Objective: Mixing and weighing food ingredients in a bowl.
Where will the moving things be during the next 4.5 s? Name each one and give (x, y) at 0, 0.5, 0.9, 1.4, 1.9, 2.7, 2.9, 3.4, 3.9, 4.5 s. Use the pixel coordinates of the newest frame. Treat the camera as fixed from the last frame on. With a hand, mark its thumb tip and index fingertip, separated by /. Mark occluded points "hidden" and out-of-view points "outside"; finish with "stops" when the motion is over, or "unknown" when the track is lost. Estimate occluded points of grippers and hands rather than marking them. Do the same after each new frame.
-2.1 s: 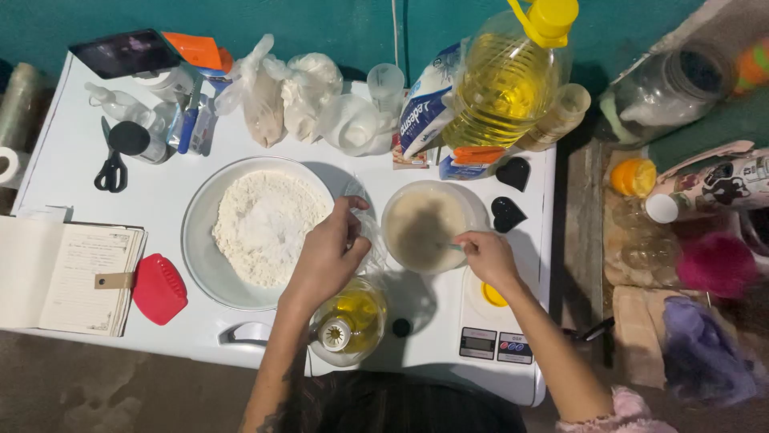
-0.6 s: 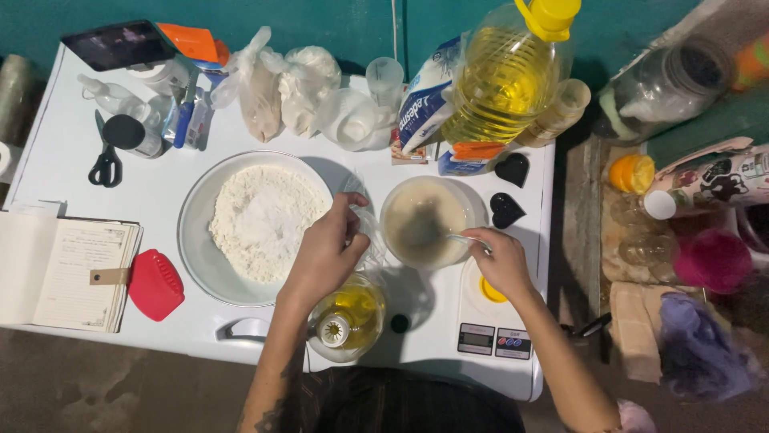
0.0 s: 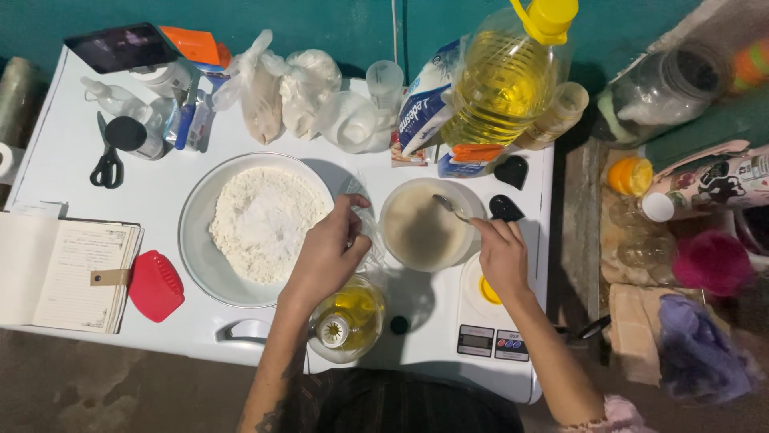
metal spoon: (455, 212) (447, 246) (447, 232) (441, 234) (450, 237) (451, 245) (461, 241) (452, 223) (437, 245) (458, 223)
right hand: (485, 234)/(474, 220) (464, 249)/(454, 241) (470, 235)/(464, 229) (458, 235)/(449, 229) (469, 236)/(458, 233) (471, 250)/(461, 246) (476, 246)/(468, 239) (464, 232)/(459, 222) (448, 251)/(444, 245) (468, 232)/(465, 223)

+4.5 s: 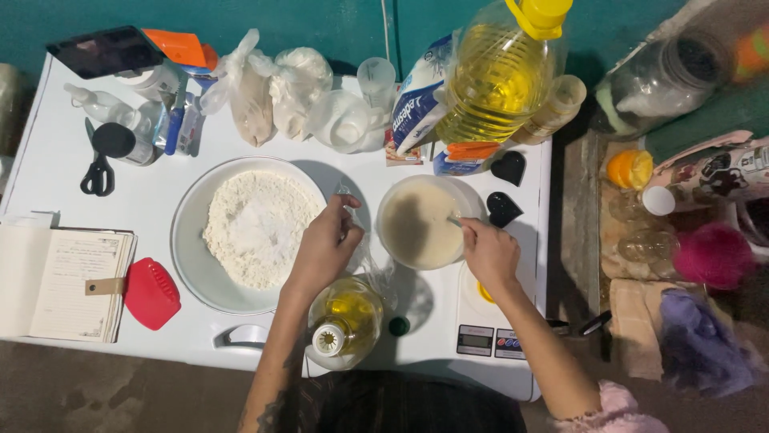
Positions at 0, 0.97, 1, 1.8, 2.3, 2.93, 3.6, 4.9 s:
metal spoon: (454, 220) (454, 219) (450, 218) (459, 223) (440, 241) (432, 228) (438, 222) (457, 217)
right hand: (465, 229)/(462, 220) (464, 227)/(461, 220) (461, 226)/(459, 219) (473, 232)/(467, 224) (454, 244)/(449, 240) (443, 231)/(441, 227) (450, 225)/(446, 221) (472, 222)/(464, 216)

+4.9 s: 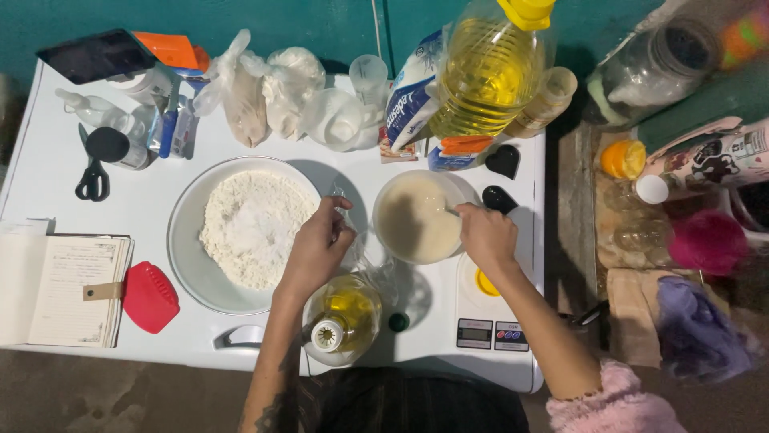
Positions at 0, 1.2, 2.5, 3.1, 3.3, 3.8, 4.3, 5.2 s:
metal spoon: (452, 212) (440, 201) (441, 201) (437, 232) (456, 225) (430, 217) (457, 219) (455, 213)
right hand: (466, 215)/(459, 210) (475, 209)/(457, 202) (468, 217)/(454, 203) (459, 234)/(443, 229) (476, 232)/(462, 221) (447, 218)/(434, 213) (475, 221)/(463, 216) (476, 223)/(460, 211)

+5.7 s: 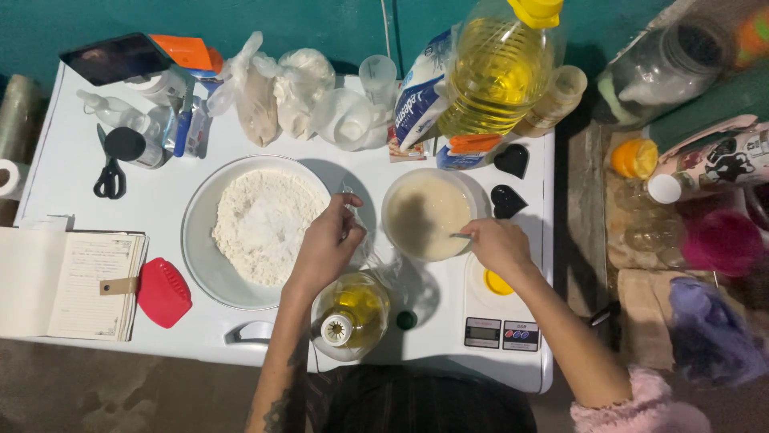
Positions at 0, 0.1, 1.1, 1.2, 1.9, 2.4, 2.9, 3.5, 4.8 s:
metal spoon: (460, 235) (467, 228) (461, 213) (453, 216) (458, 222) (461, 220) (460, 221) (457, 212) (449, 218)
clear plastic wrap piece: (370, 238) (370, 238) (368, 245) (361, 246) (323, 290) outside outside outside outside
left hand: (358, 231)/(357, 206) (359, 230)/(357, 205) (347, 237)/(346, 210) (338, 242)/(338, 212) (281, 329)/(270, 293) outside outside outside outside
right hand: (474, 235)/(463, 233) (487, 231)/(473, 227) (477, 219)/(465, 211) (470, 223)/(459, 215) (474, 228)/(463, 221) (479, 226)/(467, 219) (476, 225)/(465, 219) (470, 218)/(459, 212) (476, 227)/(469, 220)

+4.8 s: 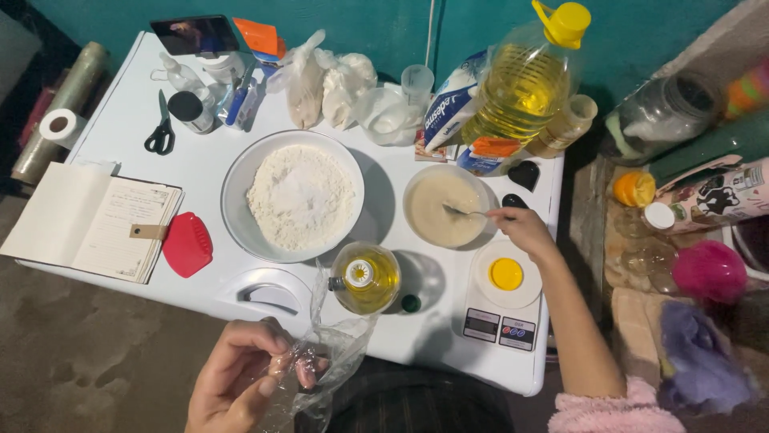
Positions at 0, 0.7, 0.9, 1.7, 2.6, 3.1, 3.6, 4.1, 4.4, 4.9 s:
metal spoon: (469, 214) (458, 208) (456, 218) (443, 235) (493, 240) stops
clear plastic wrap piece: (318, 361) (328, 356) (328, 355) (336, 355) (443, 332) (514, 427) (548, 388) (560, 361) (593, 318) (625, 297)
left hand: (273, 380)/(276, 348) (283, 384)/(287, 347) (286, 381)/(287, 344) (295, 377)/(298, 344) (406, 370)/(400, 269) (473, 376)/(497, 385) (497, 372)/(552, 378) (539, 349)/(541, 314) (549, 344)/(524, 292) (505, 340)/(519, 335)
right hand: (494, 222)/(488, 217) (473, 223)/(469, 210) (467, 234)/(462, 218) (459, 243)/(455, 237) (464, 331)/(451, 308) (557, 403)/(548, 412) (567, 377)/(571, 357) (551, 375)/(565, 338) (594, 339)/(588, 330) (652, 301)/(648, 289)

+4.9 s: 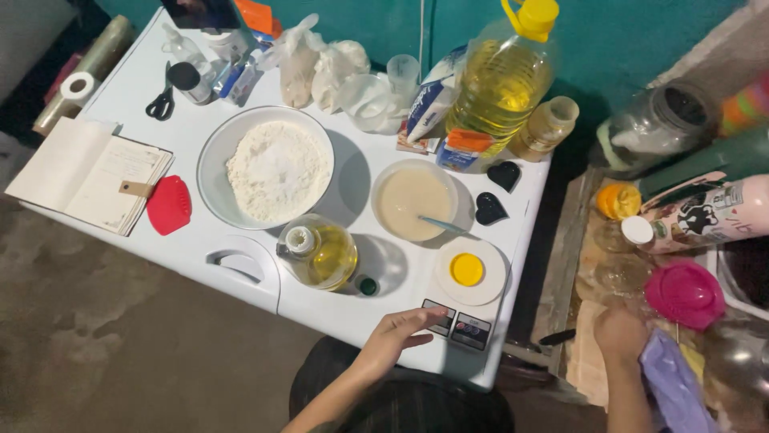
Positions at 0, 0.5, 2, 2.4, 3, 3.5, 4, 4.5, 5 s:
metal spoon: (443, 225) (443, 225) (443, 225) (443, 225) (443, 225) (443, 225) (438, 218) (423, 216) (441, 199)
clear plastic wrap piece: (567, 297) (604, 291) hidden hidden hidden hidden hidden hidden hidden
left hand: (423, 315)/(442, 315) (399, 342)/(403, 335) (230, 245)/(247, 231) (263, 248)/(261, 209) (284, 256)/(281, 224) (290, 267)/(285, 229) (294, 267)/(286, 229) (299, 266)/(292, 229) (297, 268)/(292, 229)
right hand: (606, 310)/(604, 298) (604, 300)/(616, 292) (374, 263)/(383, 247) (393, 260)/(397, 252) (391, 257)/(395, 248) (466, 222)/(490, 217) (446, 225)/(468, 233) (434, 222)/(439, 224) (450, 208)/(454, 205)

